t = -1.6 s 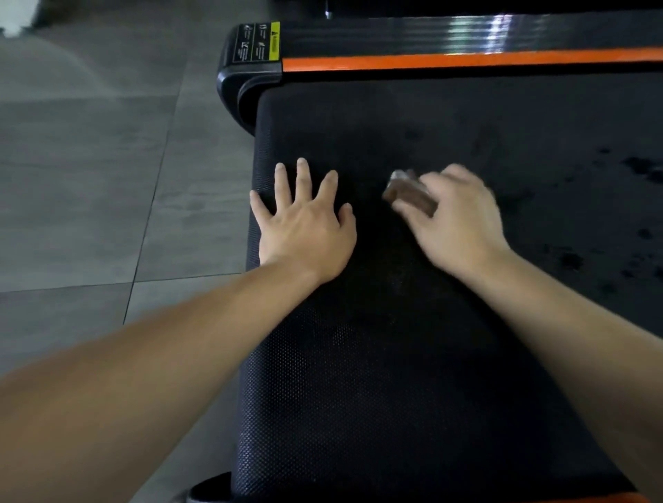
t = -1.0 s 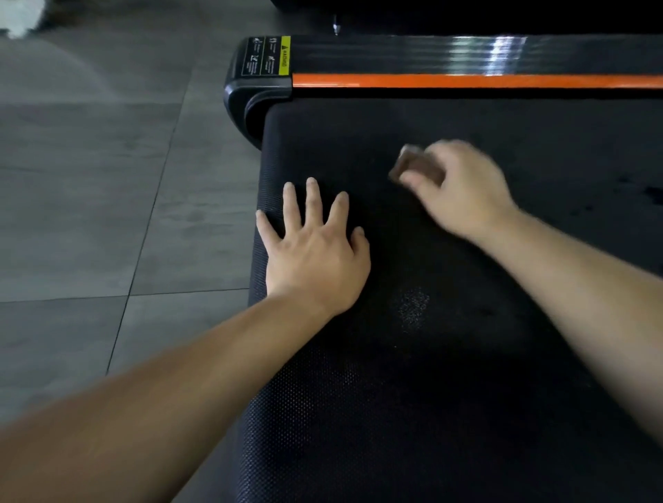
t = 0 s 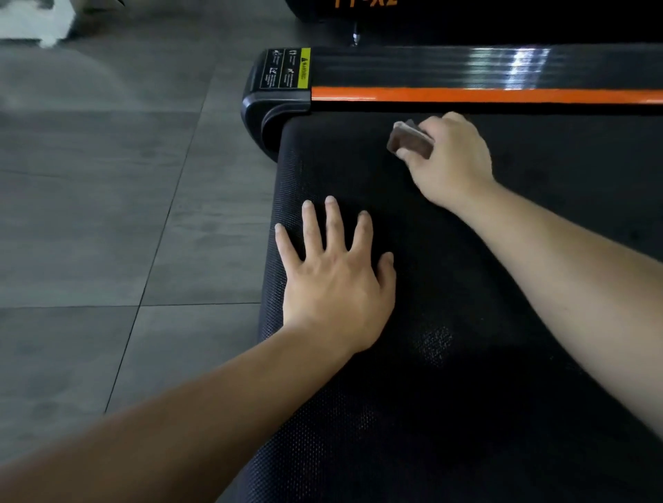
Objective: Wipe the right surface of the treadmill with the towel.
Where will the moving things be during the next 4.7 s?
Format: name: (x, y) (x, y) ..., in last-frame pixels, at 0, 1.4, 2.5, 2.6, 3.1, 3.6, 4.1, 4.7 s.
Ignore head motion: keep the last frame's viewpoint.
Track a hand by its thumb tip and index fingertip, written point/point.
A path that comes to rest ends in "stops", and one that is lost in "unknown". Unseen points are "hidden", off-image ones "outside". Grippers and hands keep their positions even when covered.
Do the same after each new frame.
folded brown towel: (411, 140) (453, 148) (470, 319) (495, 301) (562, 324) (578, 460) (597, 433) (567, 264)
left hand: (386, 251)/(361, 207) (394, 253)/(365, 208) (391, 253)/(364, 209) (392, 253)/(364, 209) (388, 252)/(367, 221) (439, 344)/(429, 287) (459, 292)/(441, 255) (460, 273)/(427, 243)
right hand: (400, 148)/(415, 143) (439, 160)/(453, 157) (455, 329)/(482, 337) (483, 309)/(505, 314) (541, 333)/(570, 345) (554, 470)/(597, 479) (593, 459)/(594, 436) (553, 273)/(583, 283)

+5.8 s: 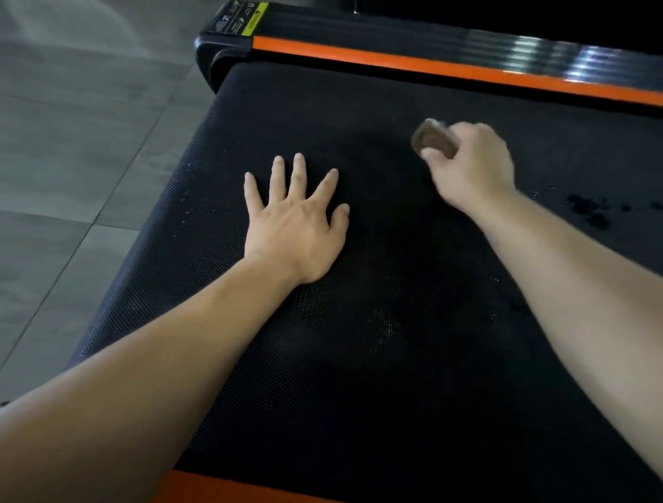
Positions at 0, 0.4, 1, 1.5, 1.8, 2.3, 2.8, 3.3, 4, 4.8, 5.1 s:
folded brown towel: (436, 139) (409, 135) (420, 86) (449, 81) (464, 86) (436, 131) (491, 146) (484, 196) (510, 286) (532, 201) (501, 170)
left hand: (344, 204)/(332, 167) (353, 205)/(331, 164) (360, 206)/(332, 160) (359, 206)/(331, 161) (360, 206)/(332, 161) (359, 206)/(331, 162) (359, 205)/(331, 163) (356, 207)/(328, 166) (415, 241)/(401, 204) (420, 209)/(400, 173) (420, 209)/(401, 173)
right hand: (423, 148)/(439, 149) (398, 146)/(412, 141) (411, 91)/(423, 95) (441, 91)/(455, 96) (454, 92)/(468, 99) (425, 141)/(438, 146) (475, 156)/(490, 162) (468, 204)/(492, 217) (489, 294)/(518, 304) (511, 209)/(537, 219) (483, 177)/(502, 183)

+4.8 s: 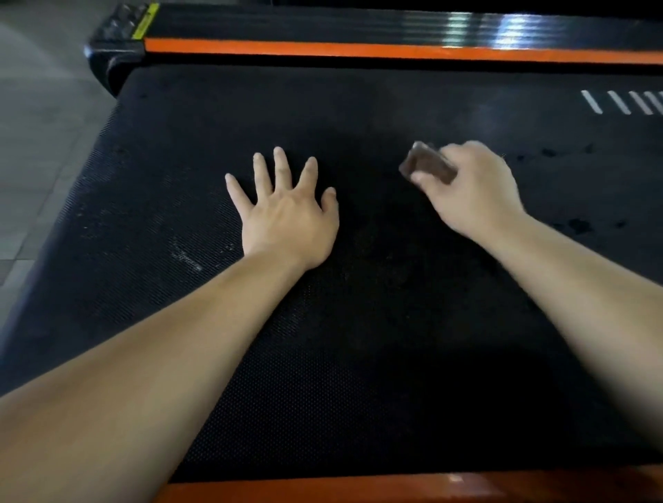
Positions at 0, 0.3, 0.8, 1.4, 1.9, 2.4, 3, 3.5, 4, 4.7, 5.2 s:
folded brown towel: (429, 164) (400, 139) (381, 118) (394, 73) (417, 65) (409, 117) (446, 170) (438, 297) (477, 338) (525, 179) (471, 179)
left hand: (327, 188)/(307, 157) (327, 188)/(309, 156) (331, 189)/(310, 155) (333, 188)/(309, 153) (334, 188)/(311, 152) (333, 189)/(311, 155) (331, 189)/(308, 157) (330, 190)/(308, 162) (387, 238)/(370, 202) (407, 213)/(388, 186) (425, 204)/(391, 173)
right hand: (412, 174)/(437, 181) (385, 148)/(405, 152) (370, 127)/(386, 125) (382, 82)/(397, 86) (407, 74)/(425, 80) (397, 127)/(413, 129) (433, 179)/(454, 182) (424, 312)/(449, 311) (473, 351)/(479, 338) (512, 190)/(539, 196) (461, 191)/(479, 192)

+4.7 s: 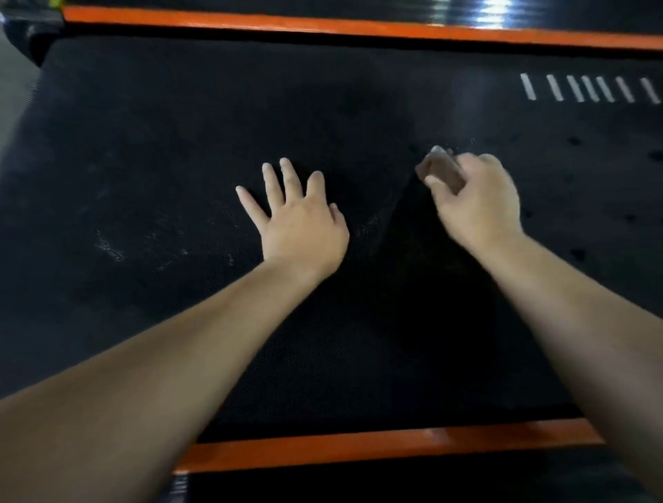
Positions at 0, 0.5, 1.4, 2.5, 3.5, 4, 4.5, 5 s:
folded brown towel: (441, 170) (390, 170) (408, 70) (448, 65) (450, 204) (453, 258) (505, 220) (510, 236)
left hand: (329, 203)/(315, 175) (347, 194)/(319, 161) (369, 186)/(333, 152) (377, 184)/(351, 149) (372, 186)/(347, 153) (372, 187)/(345, 154) (391, 196)/(374, 167) (440, 190)/(420, 156)
right hand: (430, 180)/(453, 187) (381, 182)/(399, 182) (398, 81)/(409, 85) (439, 74)/(453, 83) (441, 220)/(464, 218) (451, 266)/(470, 262) (489, 229)/(517, 234) (501, 245)/(525, 247)

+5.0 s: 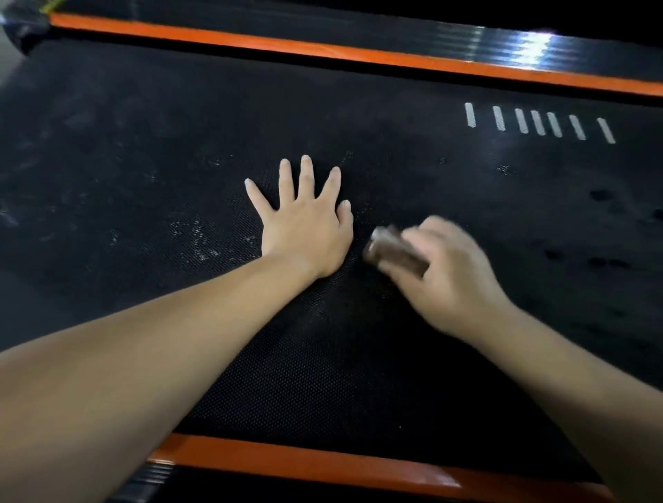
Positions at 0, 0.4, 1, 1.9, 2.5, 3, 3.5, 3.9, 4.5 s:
folded brown towel: (396, 252) (389, 199) (412, 109) (360, 94) (440, 75) (419, 115) (429, 164) (444, 186) (448, 254)
right hand: (384, 259)/(413, 266) (378, 214)/(401, 216) (399, 117)/(416, 122) (350, 102)/(365, 106) (432, 82)/(446, 88) (409, 122)/(426, 127) (423, 167)/(447, 176) (437, 191)/(462, 201) (432, 262)/(457, 266)

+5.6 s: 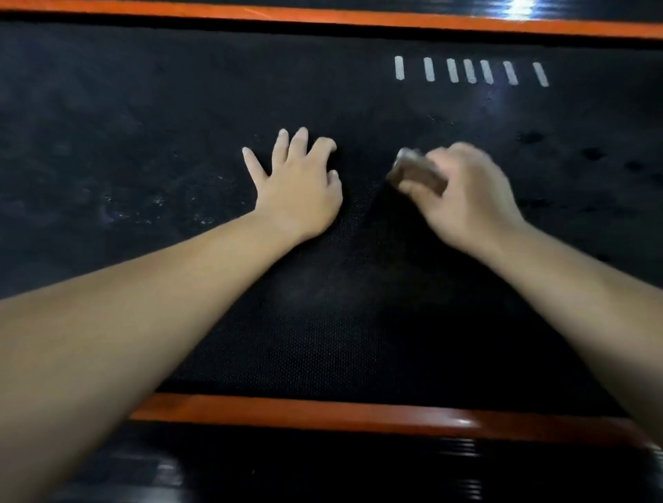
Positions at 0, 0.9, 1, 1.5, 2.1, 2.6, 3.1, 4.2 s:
folded brown towel: (417, 172) (393, 94) (413, 47) (368, 48) (452, 31) (437, 78) (487, 81) (459, 223)
left hand: (329, 170)/(331, 148) (383, 137)/(361, 107) (384, 138)/(362, 108) (386, 135)/(364, 102) (387, 136)/(364, 103) (385, 138)/(362, 106) (384, 140)/(361, 111) (383, 167)/(366, 137)
right hand: (403, 185)/(430, 187) (383, 106)/(401, 108) (397, 56)/(412, 64) (360, 50)/(375, 52) (445, 33)/(464, 41) (425, 88)/(441, 92) (469, 89)/(487, 99) (452, 230)/(473, 230)

